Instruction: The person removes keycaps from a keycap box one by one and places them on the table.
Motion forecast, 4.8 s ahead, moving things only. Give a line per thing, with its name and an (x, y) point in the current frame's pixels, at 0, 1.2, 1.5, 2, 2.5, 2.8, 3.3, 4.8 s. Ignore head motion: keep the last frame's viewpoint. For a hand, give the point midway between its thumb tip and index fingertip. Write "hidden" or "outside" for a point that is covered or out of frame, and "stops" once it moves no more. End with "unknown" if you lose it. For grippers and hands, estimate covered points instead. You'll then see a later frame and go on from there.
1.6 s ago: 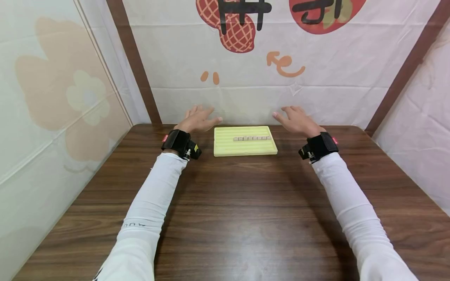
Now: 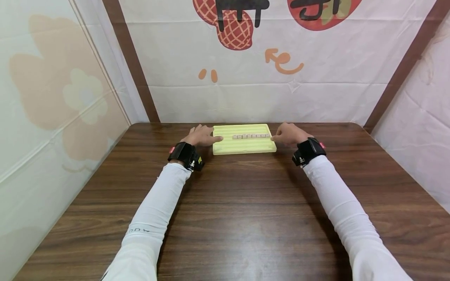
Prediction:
yellow ridged keycap tray: (243, 139) (242, 139) (242, 140) (244, 142) (246, 145) (248, 147) (249, 149) (251, 158)
left hand: (209, 134) (203, 147) (204, 149) (205, 151) (207, 153) (208, 156) (210, 150) (211, 159)
right hand: (268, 142) (264, 148) (264, 149) (265, 150) (267, 153) (269, 154) (271, 158) (275, 168)

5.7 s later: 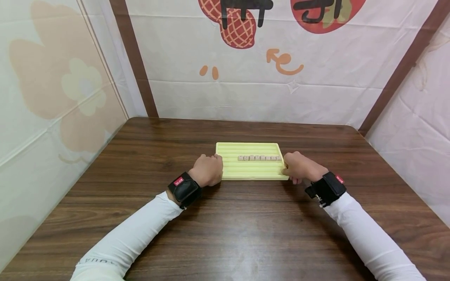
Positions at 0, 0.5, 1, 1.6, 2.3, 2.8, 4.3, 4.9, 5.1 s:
left hand: (210, 162) (209, 165) (209, 165) (210, 165) (209, 170) (209, 171) (211, 147) stops

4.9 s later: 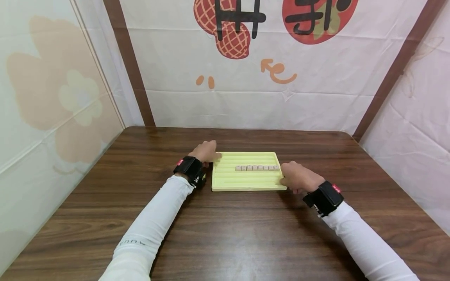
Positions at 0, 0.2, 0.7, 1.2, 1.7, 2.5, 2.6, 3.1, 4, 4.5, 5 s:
right hand: (271, 181) (271, 180) (272, 181) (272, 181) (272, 181) (273, 182) (274, 180) (269, 161) (260, 167) stops

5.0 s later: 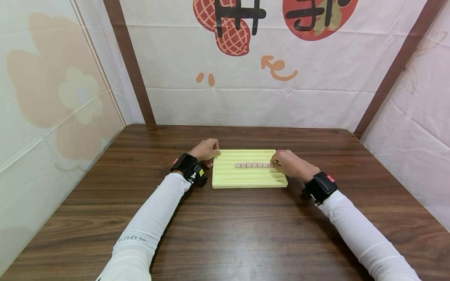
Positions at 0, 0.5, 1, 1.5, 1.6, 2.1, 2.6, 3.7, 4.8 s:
small beige keycap: (276, 165) (275, 165) (275, 165) (275, 165) (275, 166) (276, 165) (276, 164) (275, 159) (258, 163)
right hand: (262, 166) (263, 167) (266, 168) (264, 167) (265, 167) (265, 165) (265, 165) (264, 159) (248, 165)

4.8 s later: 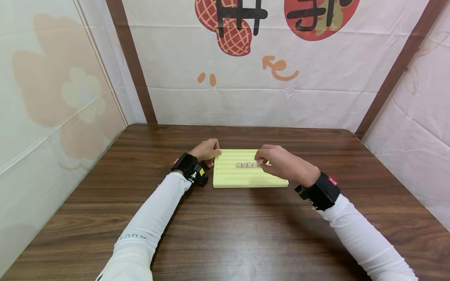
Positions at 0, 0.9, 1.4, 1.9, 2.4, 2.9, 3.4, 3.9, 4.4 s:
small beige keycap: (259, 162) (242, 168) (228, 176) (221, 187) stops
right hand: (249, 165) (231, 170) (220, 177) (213, 186) (211, 192) (209, 191) (208, 190) (208, 190) (212, 186)

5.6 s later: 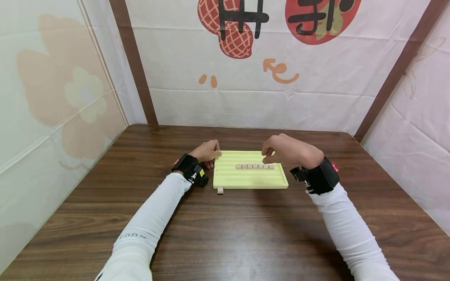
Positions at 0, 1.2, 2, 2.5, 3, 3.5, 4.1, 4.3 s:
right hand: (253, 161) (260, 157) (260, 161) (260, 164) (259, 166) (264, 165) stops

